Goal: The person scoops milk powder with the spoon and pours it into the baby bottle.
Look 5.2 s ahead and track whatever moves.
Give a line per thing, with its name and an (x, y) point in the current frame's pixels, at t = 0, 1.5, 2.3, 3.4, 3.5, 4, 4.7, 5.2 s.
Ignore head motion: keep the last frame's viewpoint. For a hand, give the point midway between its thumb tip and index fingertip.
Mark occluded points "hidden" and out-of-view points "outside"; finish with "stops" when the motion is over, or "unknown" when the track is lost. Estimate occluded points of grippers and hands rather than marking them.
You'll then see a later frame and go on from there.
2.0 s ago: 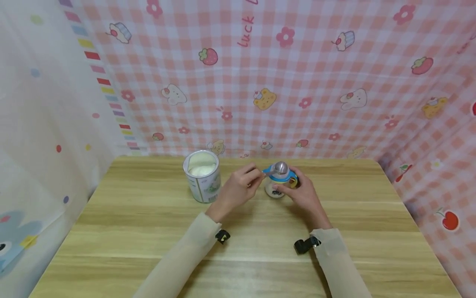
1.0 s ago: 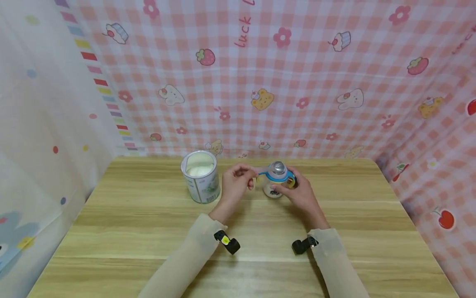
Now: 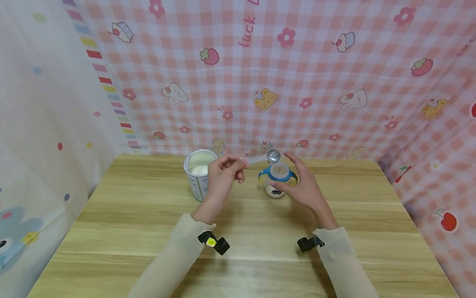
metal measuring spoon: (260, 159) (202, 151) (193, 157) (199, 161) (199, 162) (204, 167) (203, 170) (201, 170)
left hand: (243, 160) (189, 152) (181, 157) (193, 160) (194, 160) (199, 165) (200, 167) (193, 166)
right hand: (275, 166) (230, 169) (212, 172) (209, 169) stops

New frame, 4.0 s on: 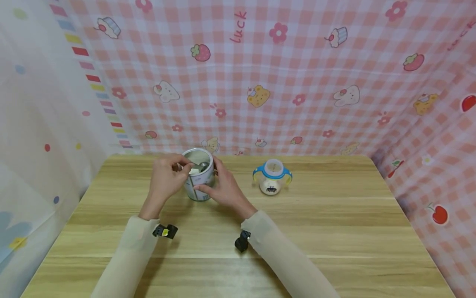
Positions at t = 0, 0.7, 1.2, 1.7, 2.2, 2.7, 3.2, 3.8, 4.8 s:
metal measuring spoon: (197, 166) (197, 169) (194, 169) (192, 168) (189, 167) (188, 162) (188, 160) (193, 155) (221, 151)
left hand: (192, 164) (193, 166) (186, 165) (181, 163) (177, 163) (175, 161) (175, 161) (178, 156) (204, 152)
right hand: (203, 168) (203, 168) (203, 168) (203, 169) (203, 169) (202, 169) (203, 168) (212, 165) (255, 158)

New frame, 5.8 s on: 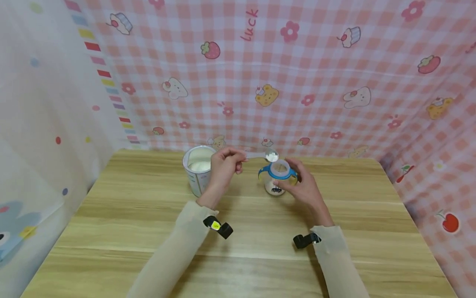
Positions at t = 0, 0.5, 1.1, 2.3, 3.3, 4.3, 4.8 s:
metal measuring spoon: (260, 156) (266, 160) (270, 165) (273, 168) (270, 161) (242, 149) (222, 143)
left hand: (244, 154) (253, 156) (260, 163) (263, 170) (254, 160) (225, 148) (207, 145)
right hand: (276, 169) (277, 172) (277, 173) (277, 172) (277, 172) (275, 165) (262, 162)

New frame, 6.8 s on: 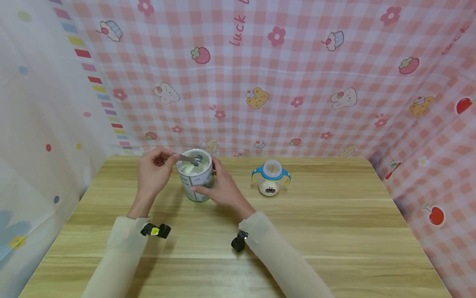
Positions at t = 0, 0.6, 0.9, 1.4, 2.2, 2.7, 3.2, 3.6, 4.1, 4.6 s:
metal measuring spoon: (187, 158) (189, 158) (190, 161) (195, 168) (195, 168) (192, 166) (190, 165) (188, 163) (186, 161) (184, 160)
left hand: (179, 155) (186, 158) (187, 161) (193, 165) (189, 162) (183, 162) (178, 161) (176, 160) (172, 158) (170, 158)

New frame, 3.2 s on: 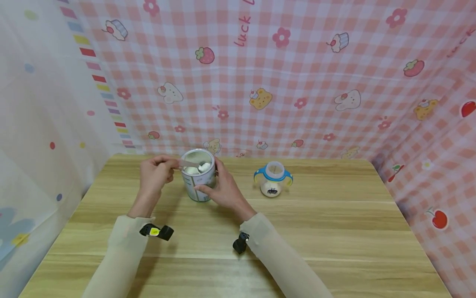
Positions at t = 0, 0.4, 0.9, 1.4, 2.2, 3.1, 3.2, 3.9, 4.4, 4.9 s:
metal measuring spoon: (193, 165) (191, 163) (189, 161) (187, 159) (184, 159) (189, 160) (190, 161) (196, 155) (207, 151) (226, 152)
left hand: (181, 160) (179, 160) (175, 157) (173, 158) (172, 158) (176, 160) (176, 160) (183, 157) (191, 153) (209, 151)
right hand: (203, 169) (203, 169) (203, 169) (204, 169) (204, 168) (204, 169) (205, 169) (229, 164) (249, 160) (265, 160)

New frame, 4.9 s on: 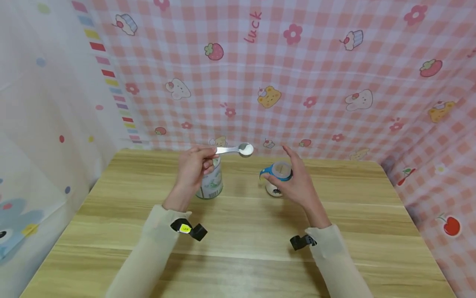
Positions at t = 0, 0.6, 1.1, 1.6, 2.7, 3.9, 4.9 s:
metal measuring spoon: (233, 150) (258, 150) (269, 157) (271, 160) (273, 167) (272, 168) (270, 165)
left hand: (216, 149) (241, 149) (252, 155) (256, 157) (263, 166) (260, 170) (256, 163)
right hand: (271, 159) (280, 168) (279, 172) stops

